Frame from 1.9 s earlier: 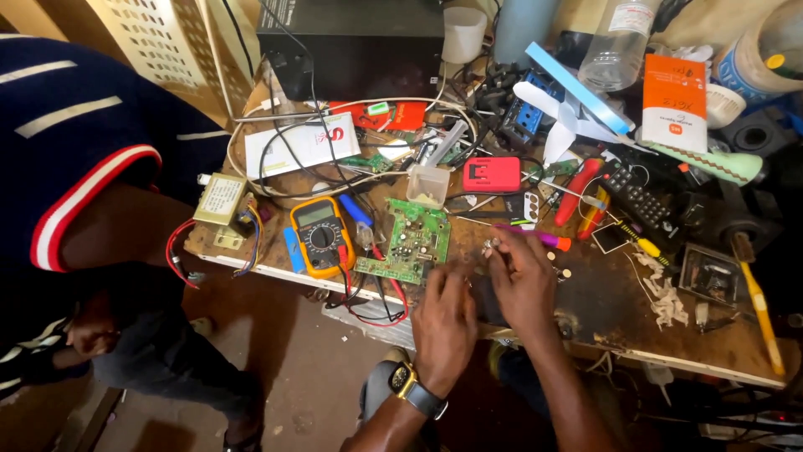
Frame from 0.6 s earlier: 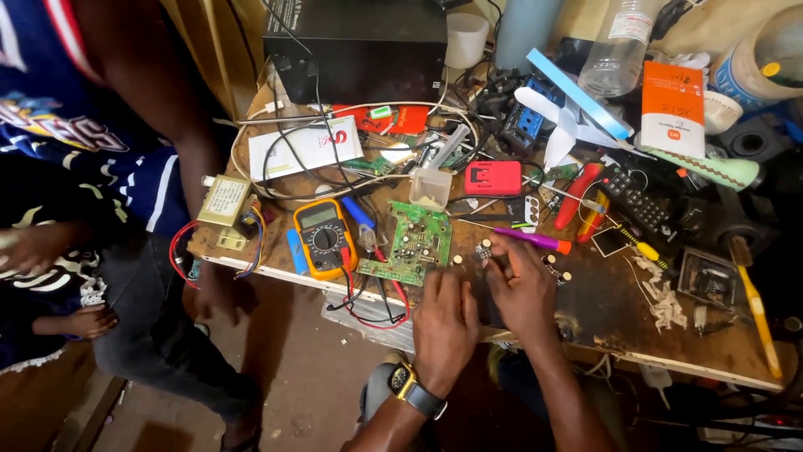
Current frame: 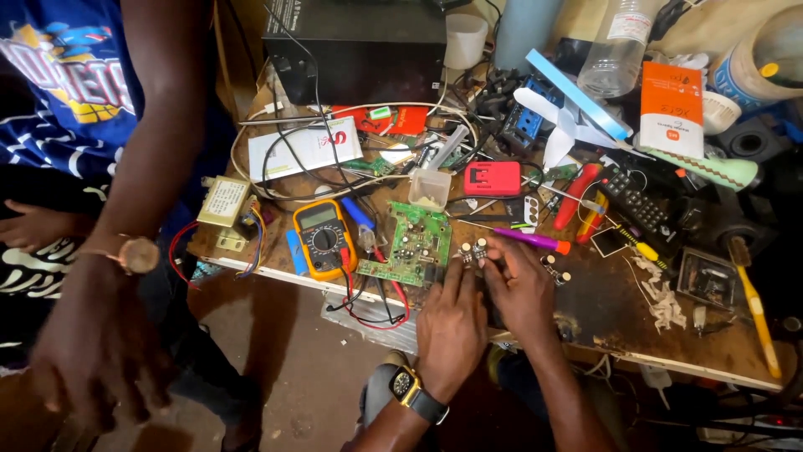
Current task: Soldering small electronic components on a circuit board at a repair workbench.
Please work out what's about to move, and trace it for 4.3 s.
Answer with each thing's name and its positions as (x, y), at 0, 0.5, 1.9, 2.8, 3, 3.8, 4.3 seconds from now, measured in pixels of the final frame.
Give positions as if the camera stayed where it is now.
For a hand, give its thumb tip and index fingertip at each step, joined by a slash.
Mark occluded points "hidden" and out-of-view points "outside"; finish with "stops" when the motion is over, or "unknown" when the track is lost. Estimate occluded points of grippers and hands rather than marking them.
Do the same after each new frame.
left hand: (476, 293)/(472, 266) (481, 298)/(469, 262) (480, 303)/(472, 281) (481, 298)/(474, 282) (480, 301)/(473, 285) (478, 304)/(474, 295) (479, 305)/(474, 285)
right hand: (484, 262)/(488, 235) (486, 262)/(488, 235) (490, 265)/(486, 238) (486, 267)/(477, 257) (484, 266)/(476, 254) (488, 266)/(479, 257) (487, 264)/(477, 244)

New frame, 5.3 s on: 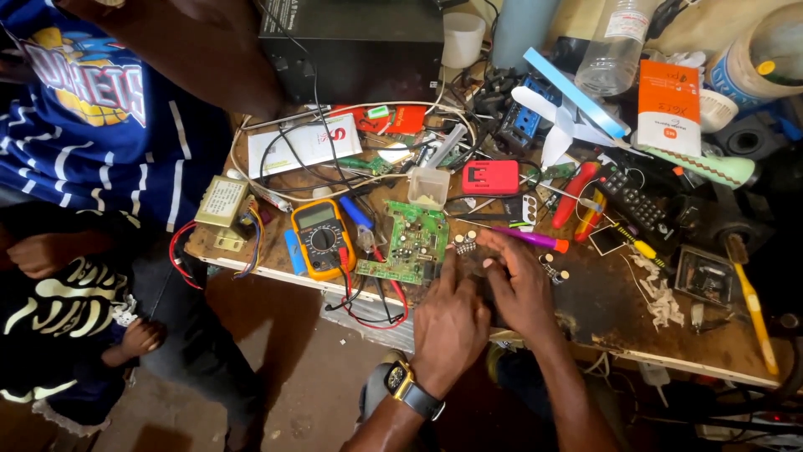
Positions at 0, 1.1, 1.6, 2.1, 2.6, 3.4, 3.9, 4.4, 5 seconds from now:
right hand: (492, 261)/(482, 232) (491, 265)/(480, 230) (484, 270)/(471, 258) (479, 266)/(472, 247) (487, 265)/(474, 253) (487, 265)/(476, 256) (486, 262)/(479, 257) (485, 262)/(477, 254) (493, 264)/(486, 260)

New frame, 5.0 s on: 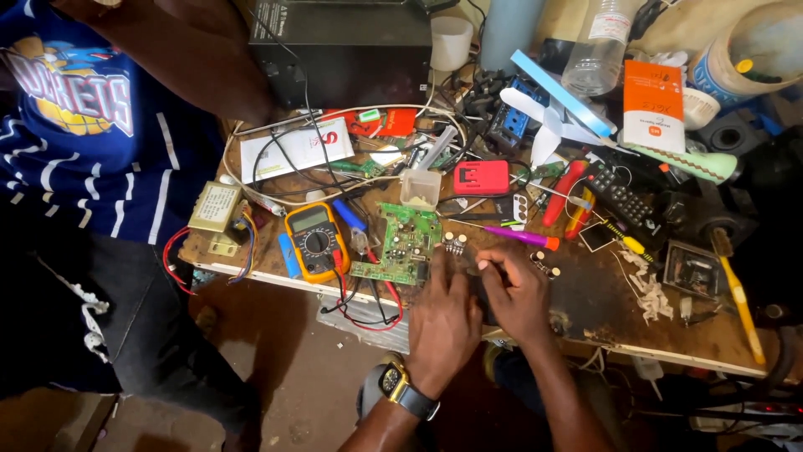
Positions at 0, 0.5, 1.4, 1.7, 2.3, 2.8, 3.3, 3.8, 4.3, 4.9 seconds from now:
small brown board with two metal potentiometers: (545, 266) (545, 266) (540, 268) (538, 270) (550, 278) (546, 285) (536, 283) (531, 289) stops
left hand: (469, 300)/(461, 266) (473, 301)/(463, 290) (476, 298)/(467, 297) stops
right hand: (486, 262)/(479, 258) (559, 287)/(555, 284) (548, 282)/(549, 267) (549, 284)/(548, 270) (561, 294)/(567, 285) (558, 291)/(559, 279) (553, 289)/(552, 273) (550, 290)/(540, 276) (549, 285)/(542, 271) (545, 300)/(533, 281)

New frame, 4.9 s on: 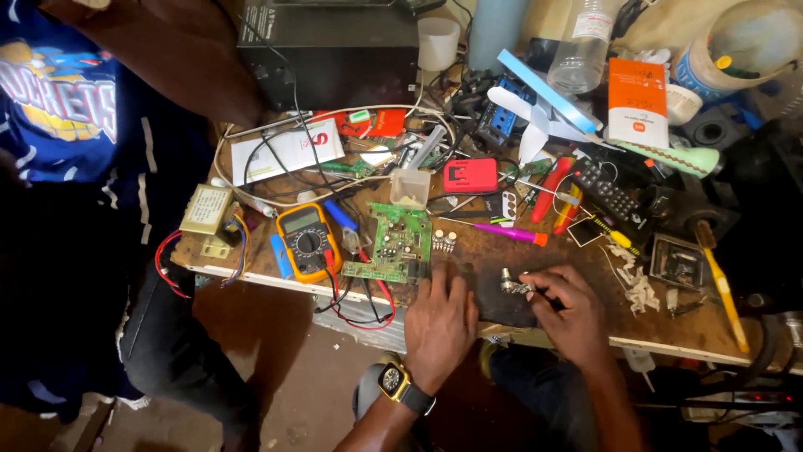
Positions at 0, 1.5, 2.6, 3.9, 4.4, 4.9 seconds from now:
small brown board with two metal potentiometers: (517, 285) (523, 286) (517, 287) (518, 295) (521, 304) (507, 300)
left hand: (469, 296)/(460, 294) (469, 297)/(459, 294) (469, 296)/(460, 294) (488, 309)/(478, 312) (510, 316)/(505, 299) (500, 312)/(498, 298)
right hand: (535, 295)/(523, 276) (542, 291)/(531, 278) (528, 288)/(527, 265) (533, 299)/(524, 281) (531, 308)/(522, 294) (543, 301)/(531, 283)

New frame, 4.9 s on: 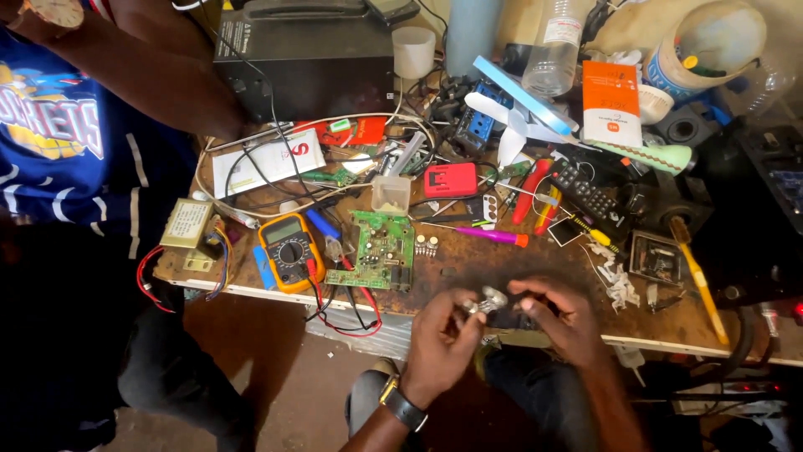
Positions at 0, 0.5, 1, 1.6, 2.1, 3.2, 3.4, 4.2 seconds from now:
small brown board with two metal potentiometers: (486, 304) (462, 294) (459, 298) (467, 308) (467, 312) (489, 311) (489, 311) (440, 309)
left hand: (479, 316)/(477, 301) (452, 300)/(455, 289) (449, 306)/(453, 297) (458, 313)/(460, 305) (458, 318)/(463, 310) (495, 325)/(480, 323) (493, 325)/(480, 324) (451, 323)/(437, 325)
right hand: (523, 303)/(511, 286) (516, 300)/(507, 285) (517, 300)/(507, 286) (521, 298)/(510, 284) (519, 299)/(510, 285) (520, 299)/(511, 286) (520, 299)/(512, 288) outside/(793, 332)

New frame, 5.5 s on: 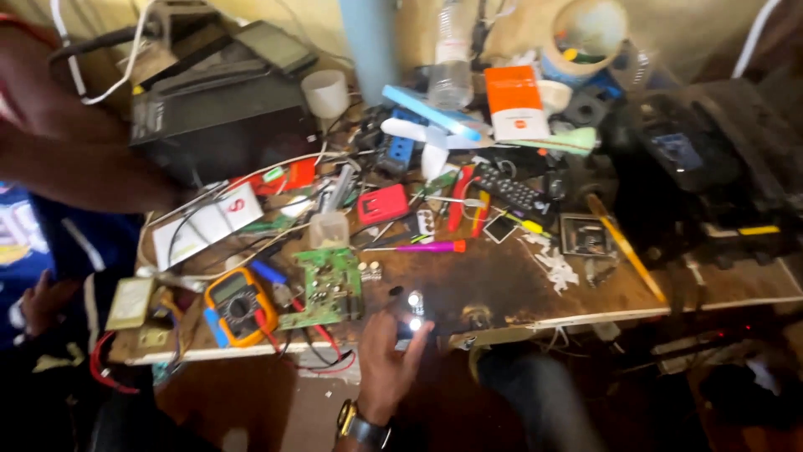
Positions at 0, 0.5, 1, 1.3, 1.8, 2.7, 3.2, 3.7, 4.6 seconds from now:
black-handled soldering iron: hidden (557, 308) (532, 297) (521, 298) (515, 308) (518, 312) (514, 318) stops

